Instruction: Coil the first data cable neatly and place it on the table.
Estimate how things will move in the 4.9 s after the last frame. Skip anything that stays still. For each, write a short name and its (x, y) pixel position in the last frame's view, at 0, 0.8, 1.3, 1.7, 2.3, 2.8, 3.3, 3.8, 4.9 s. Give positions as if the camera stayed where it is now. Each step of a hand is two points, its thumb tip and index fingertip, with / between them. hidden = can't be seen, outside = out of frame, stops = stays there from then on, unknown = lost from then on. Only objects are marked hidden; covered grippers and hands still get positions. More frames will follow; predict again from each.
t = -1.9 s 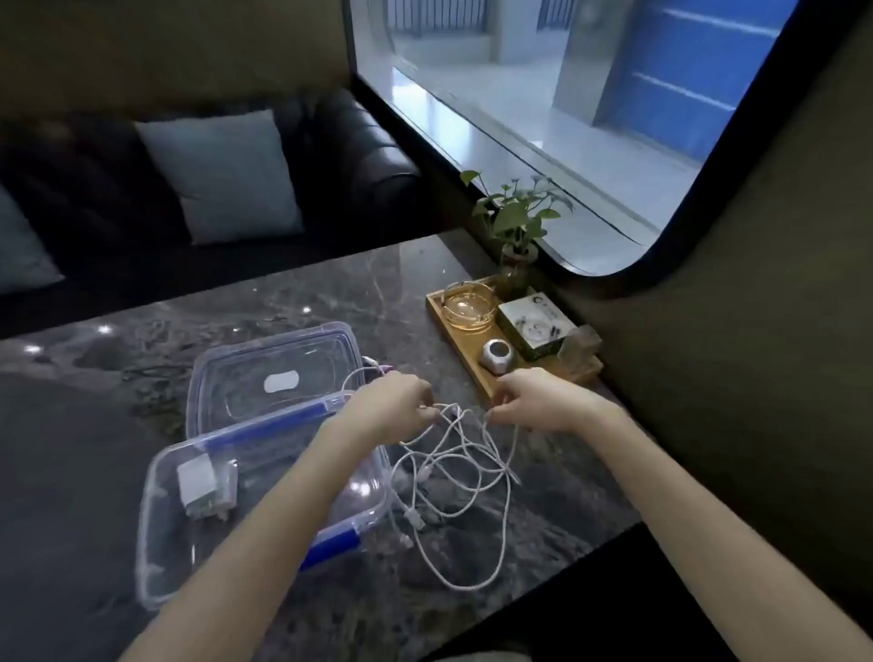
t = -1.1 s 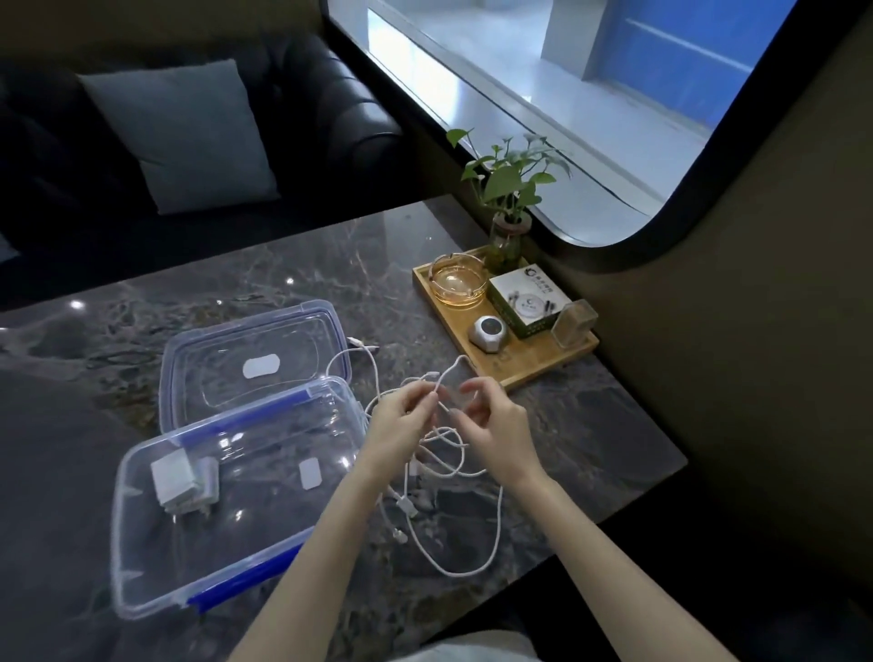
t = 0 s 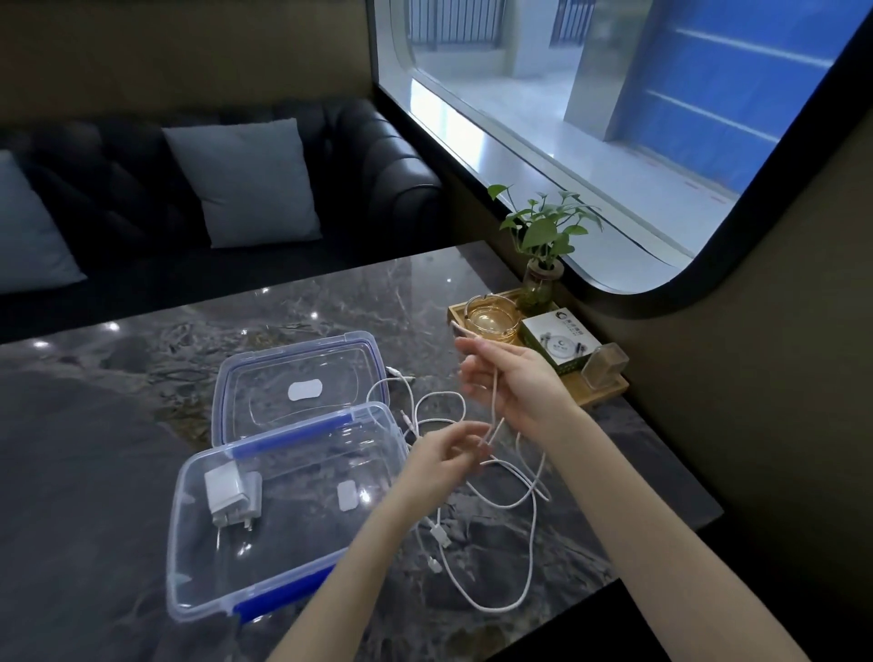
pinkish-white data cable: (488, 423) (485, 409) (439, 404) (400, 395) (429, 375) (403, 378) (417, 389) (401, 365) (425, 388)
left hand: (480, 447)/(494, 434) (489, 366)/(498, 393) (447, 329)/(486, 331) (380, 298)/(408, 295) (424, 332)/(469, 365) (385, 307)/(415, 302) (412, 360)/(439, 391) (376, 303)/(404, 312) (428, 358)/(467, 381)
right hand: (473, 342)/(453, 344) (479, 345)/(445, 357) (413, 367)/(393, 371) (380, 452)/(384, 444) (436, 331)/(432, 319) (403, 428)/(383, 416) (427, 376)/(423, 363) (403, 410)/(383, 401) (446, 360)/(432, 358)

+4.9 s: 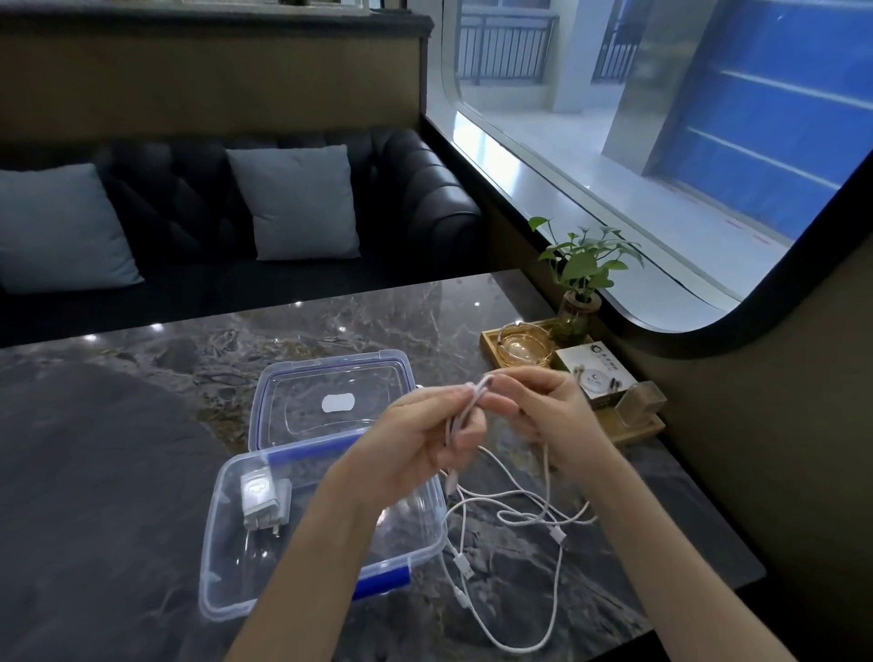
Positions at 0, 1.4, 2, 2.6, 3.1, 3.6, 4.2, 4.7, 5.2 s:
pinkish-white data cable: (467, 412) (419, 403) (426, 420) (441, 425) (434, 446) (433, 435) (445, 427) (438, 429) (430, 437)
left hand: (473, 383)/(510, 409) (413, 360)/(450, 369) (433, 383)/(455, 411) (424, 374)/(435, 405) (412, 408)/(443, 432) (446, 443)/(450, 438) (422, 445)/(414, 407) (414, 435)/(417, 423) (425, 435)/(424, 430)
right hand: (488, 386)/(474, 383) (466, 405)/(446, 400) (434, 447)/(437, 457) (452, 408)/(431, 409) (440, 426)/(445, 454) (443, 416)/(445, 436) (460, 404)/(461, 429) (450, 406)/(449, 436) (440, 415)/(443, 436)

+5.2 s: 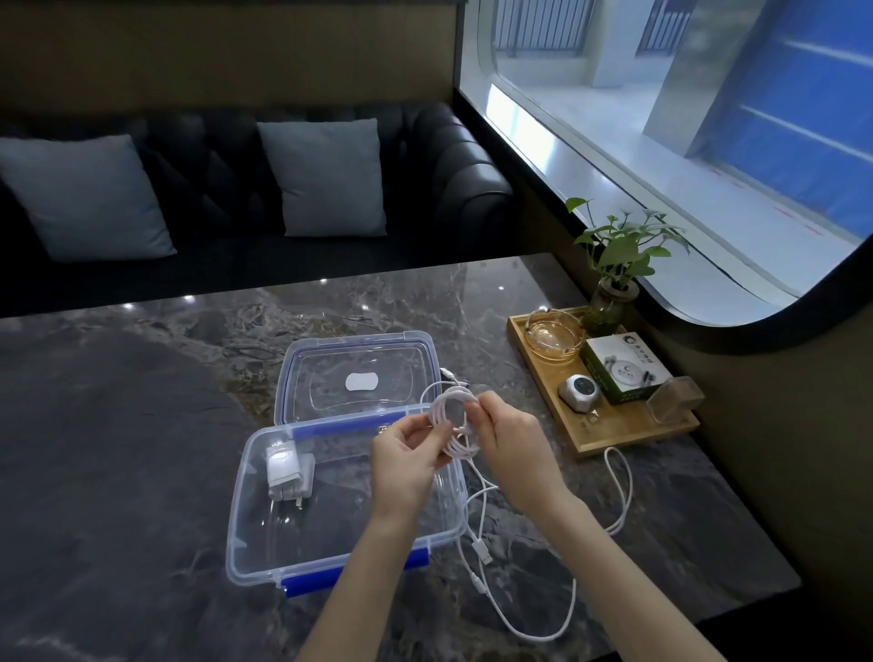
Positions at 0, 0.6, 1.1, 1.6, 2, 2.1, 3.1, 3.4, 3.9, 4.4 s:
pinkish-white data cable: (456, 423) (455, 416) (458, 424) (467, 430) (457, 429) (459, 426) (459, 432) (459, 437) (458, 452) (457, 443)
left hand: (450, 421)/(449, 416) (471, 415)/(460, 413) (455, 416)/(455, 407) (458, 427)/(449, 403) (475, 437)/(438, 409) (471, 432)/(440, 416) (471, 433)/(477, 424) (447, 419)/(472, 427) (444, 433)/(463, 454) (445, 431)/(461, 454)
right hand: (467, 401)/(468, 423) (469, 403)/(466, 417) (470, 410)/(470, 428) (477, 412)/(481, 431) (472, 413)/(476, 436) (474, 409)/(479, 432) (472, 413)/(470, 429) (466, 418)/(464, 431) (488, 427)/(483, 445) (472, 409)/(457, 414)

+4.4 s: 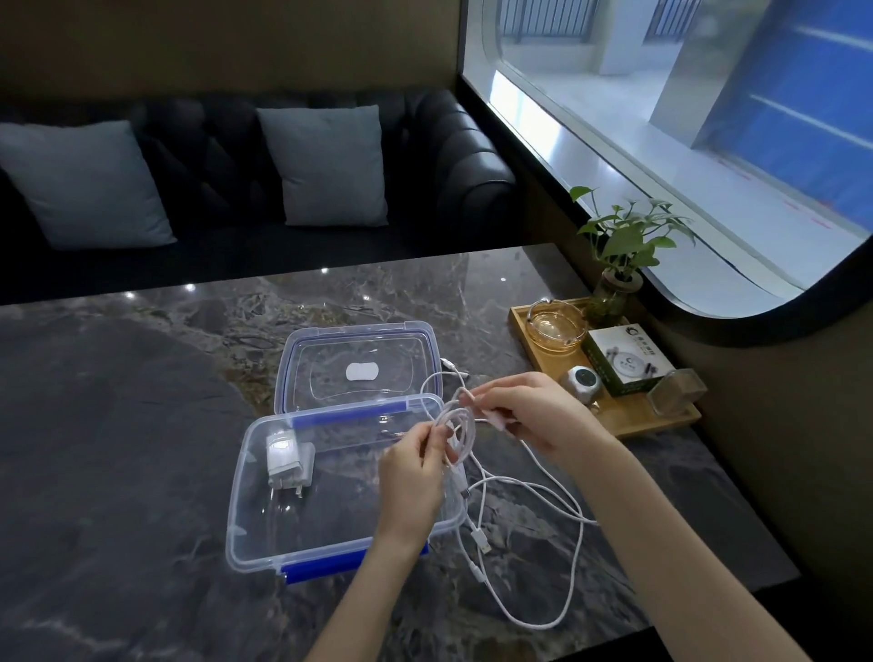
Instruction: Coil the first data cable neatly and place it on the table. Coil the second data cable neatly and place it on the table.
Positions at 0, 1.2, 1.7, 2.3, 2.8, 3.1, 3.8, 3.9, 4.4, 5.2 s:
pinkish-white data cable: (457, 433) (450, 443) (466, 557) (435, 592) stops
off-white data cable: (552, 494) (552, 494) (552, 494) (552, 494) (552, 494) (575, 496) (604, 443) (604, 426) (603, 392) (504, 437)
left hand: (445, 421)/(460, 444) (431, 435)/(453, 432) (449, 557)/(459, 552) (417, 601)/(415, 609) (431, 561)/(410, 572) (489, 503)/(490, 503) (527, 423)/(534, 436) (529, 411)/(543, 423) (525, 425)/(537, 447) (488, 336)/(513, 341)
right hand: (472, 399)/(457, 403) (475, 436)/(462, 428) (485, 560)/(477, 552) (473, 585)/(455, 584) (504, 547)/(499, 540) (595, 552)/(590, 530) (619, 491)/(621, 488) (622, 466)/(619, 458) (657, 405)/(644, 400) (480, 459)/(457, 449)

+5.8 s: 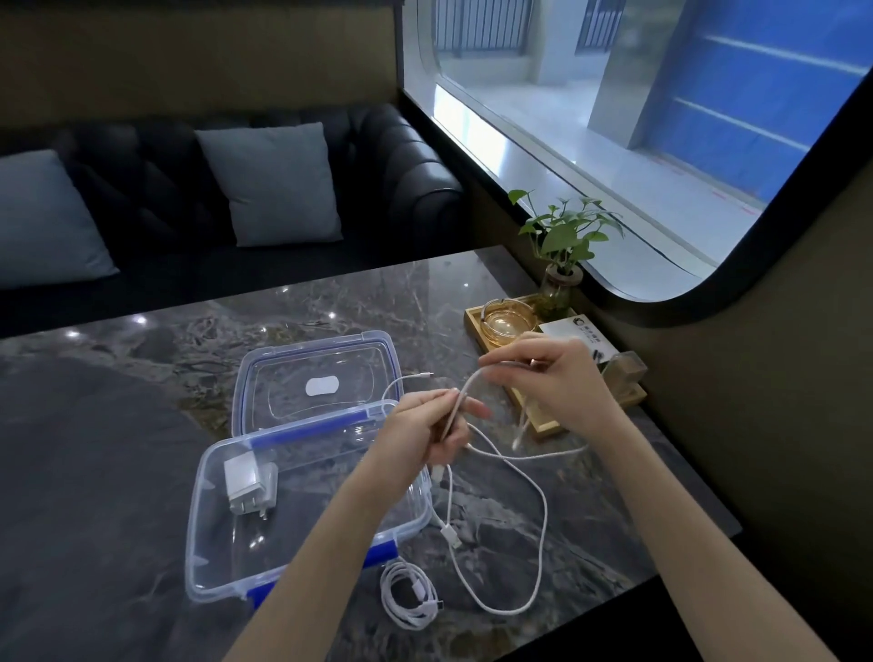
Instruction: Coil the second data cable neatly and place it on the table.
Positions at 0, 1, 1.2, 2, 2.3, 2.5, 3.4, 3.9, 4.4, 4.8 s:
off-white data cable: (471, 389) (460, 410) (467, 410) (419, 395) (429, 397) (447, 402) (405, 390) (430, 416) (400, 387) (407, 414)
left hand: (456, 393)/(488, 419) (452, 396)/(466, 420) (460, 409)/(472, 457) (384, 322)/(416, 319) (421, 354)/(443, 365) (447, 368)/(474, 412) (366, 326)/(390, 326) (431, 385)/(452, 430) (369, 343)/(383, 357) (390, 371)/(422, 396)
right hand: (482, 374)/(478, 359) (484, 352)/(478, 403) (506, 334)/(497, 339) (426, 434)/(416, 436) (438, 404)/(441, 426) (461, 362)/(465, 368) (420, 429)/(406, 448) (447, 377)/(446, 385) (419, 443)/(411, 461) (421, 430)/(441, 447)

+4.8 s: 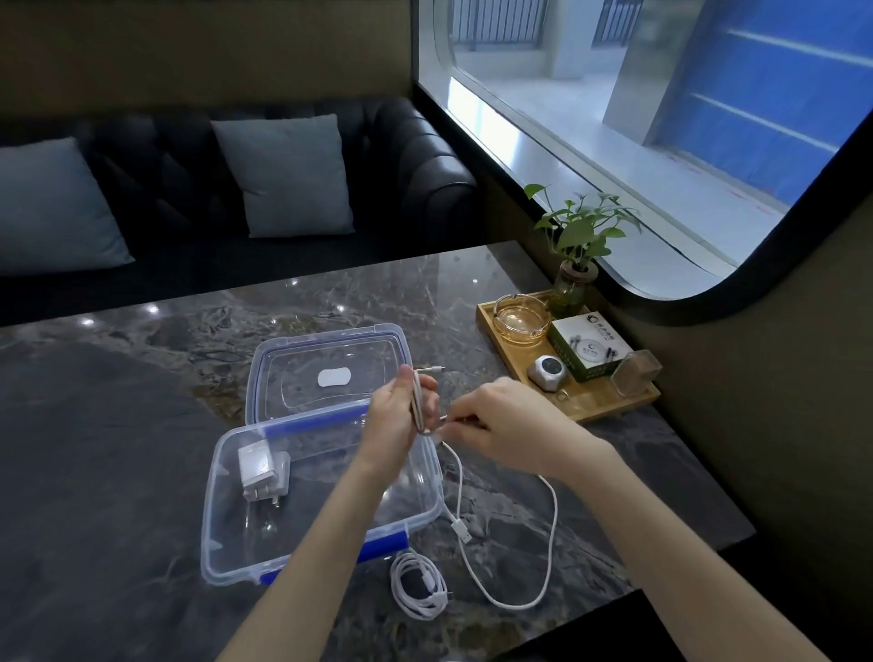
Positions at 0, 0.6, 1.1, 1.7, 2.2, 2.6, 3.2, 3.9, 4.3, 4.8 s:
off-white data cable: (421, 407) (431, 452) (456, 435) (456, 434) (459, 444) (445, 427) (444, 420) (446, 417) (451, 447) (430, 447)
left hand: (405, 363)/(436, 389) (435, 391)/(461, 441) (455, 422)/(460, 435) (438, 407)/(458, 437) (449, 423)/(469, 444) (434, 396)/(456, 424) (426, 395)/(441, 427) (420, 389)/(438, 409) (432, 410)/(442, 438) (407, 423)/(439, 435)
right hand: (437, 423)/(456, 440) (440, 418)/(440, 422) (468, 394)/(455, 407) (466, 392)/(453, 397) (458, 370)/(455, 384) (428, 400)/(415, 404) (453, 409)/(465, 404) (469, 381)/(464, 429) (458, 394)/(488, 439) (443, 437)/(430, 433)

